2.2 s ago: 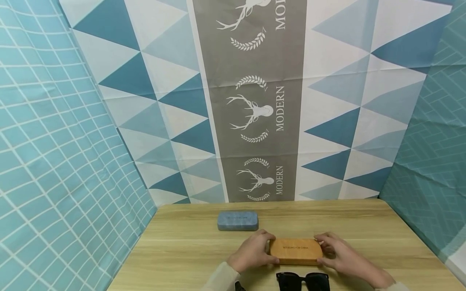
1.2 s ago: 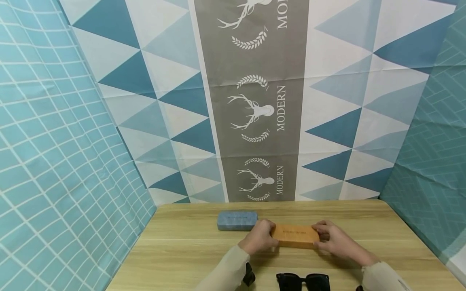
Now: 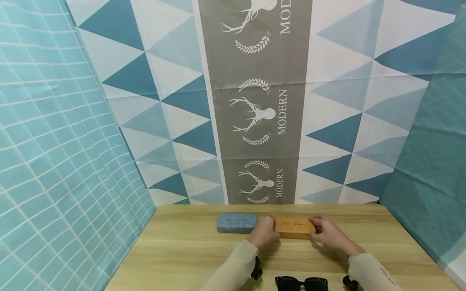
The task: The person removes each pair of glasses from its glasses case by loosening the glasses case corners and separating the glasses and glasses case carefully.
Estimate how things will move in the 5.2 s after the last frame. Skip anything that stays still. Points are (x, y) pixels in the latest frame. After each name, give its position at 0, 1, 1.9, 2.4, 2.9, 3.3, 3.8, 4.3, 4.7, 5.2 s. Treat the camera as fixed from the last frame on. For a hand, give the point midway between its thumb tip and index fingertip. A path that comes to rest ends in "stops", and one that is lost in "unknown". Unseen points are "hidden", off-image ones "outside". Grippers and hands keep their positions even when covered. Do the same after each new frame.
left hand: (272, 235) (273, 232) (272, 233) (269, 221) (248, 222) (230, 220) (218, 216) (220, 217) (222, 219) (221, 222)
right hand: (307, 230) (307, 228) (306, 229) (305, 227) (286, 217) (268, 214) (256, 214) (250, 219) (248, 222) (246, 225)

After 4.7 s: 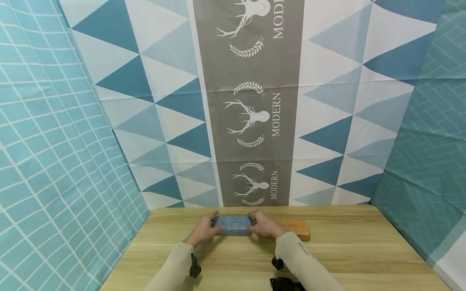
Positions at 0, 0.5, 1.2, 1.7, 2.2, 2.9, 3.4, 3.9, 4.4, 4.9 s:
blue-grey glasses case: (233, 225) (233, 225) (233, 227) (233, 231) (234, 236) (235, 241) (235, 244) (235, 246) stops
left hand: (217, 221) (217, 224) (216, 227) (217, 230) (217, 235) (217, 242) (217, 243) (217, 247) stops
right hand: (243, 224) (241, 226) (242, 231) (243, 234) (244, 239) (245, 245) (245, 247) (246, 250) stops

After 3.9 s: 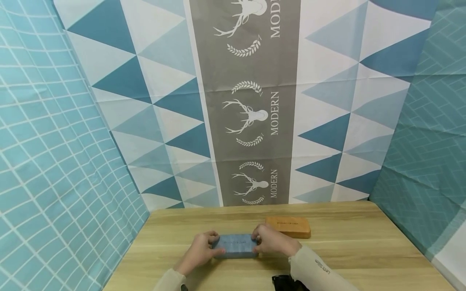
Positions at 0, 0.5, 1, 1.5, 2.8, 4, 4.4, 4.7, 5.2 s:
left hand: (218, 246) (219, 247) (219, 249) (215, 248) (212, 254) stops

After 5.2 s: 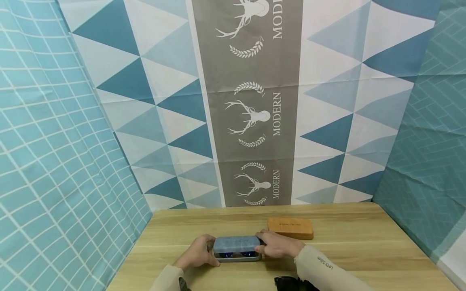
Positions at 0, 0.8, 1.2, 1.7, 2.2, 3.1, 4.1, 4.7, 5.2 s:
right hand: (250, 244) (251, 243) (253, 246) (250, 240) (250, 239) (253, 236) (241, 246) (230, 251) (233, 252)

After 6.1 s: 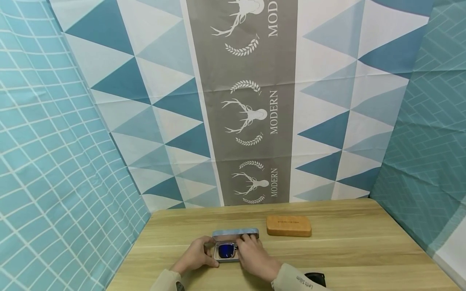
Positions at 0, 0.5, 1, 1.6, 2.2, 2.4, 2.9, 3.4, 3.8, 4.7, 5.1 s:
clear-framed sunglasses with blue lenses: (236, 250) (236, 250) (235, 250) (235, 250) (235, 250) (235, 250) (235, 251) (237, 253) (236, 263) (233, 284) (233, 284)
right hand: (232, 251) (234, 248) (232, 248) (231, 250) (231, 252) (230, 252) (230, 253) (233, 253) (234, 265) (230, 287) (230, 280)

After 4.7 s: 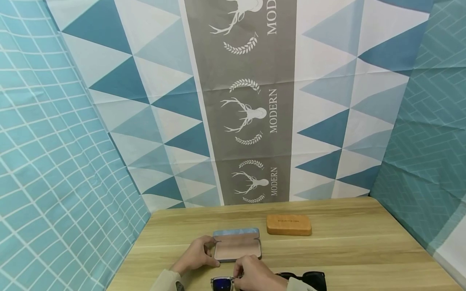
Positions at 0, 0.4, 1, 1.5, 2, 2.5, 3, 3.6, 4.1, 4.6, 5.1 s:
right hand: (230, 287) (230, 279) (235, 238) (242, 222) (243, 230) (245, 235) (247, 237) (249, 239) (249, 241) (254, 248) (250, 250)

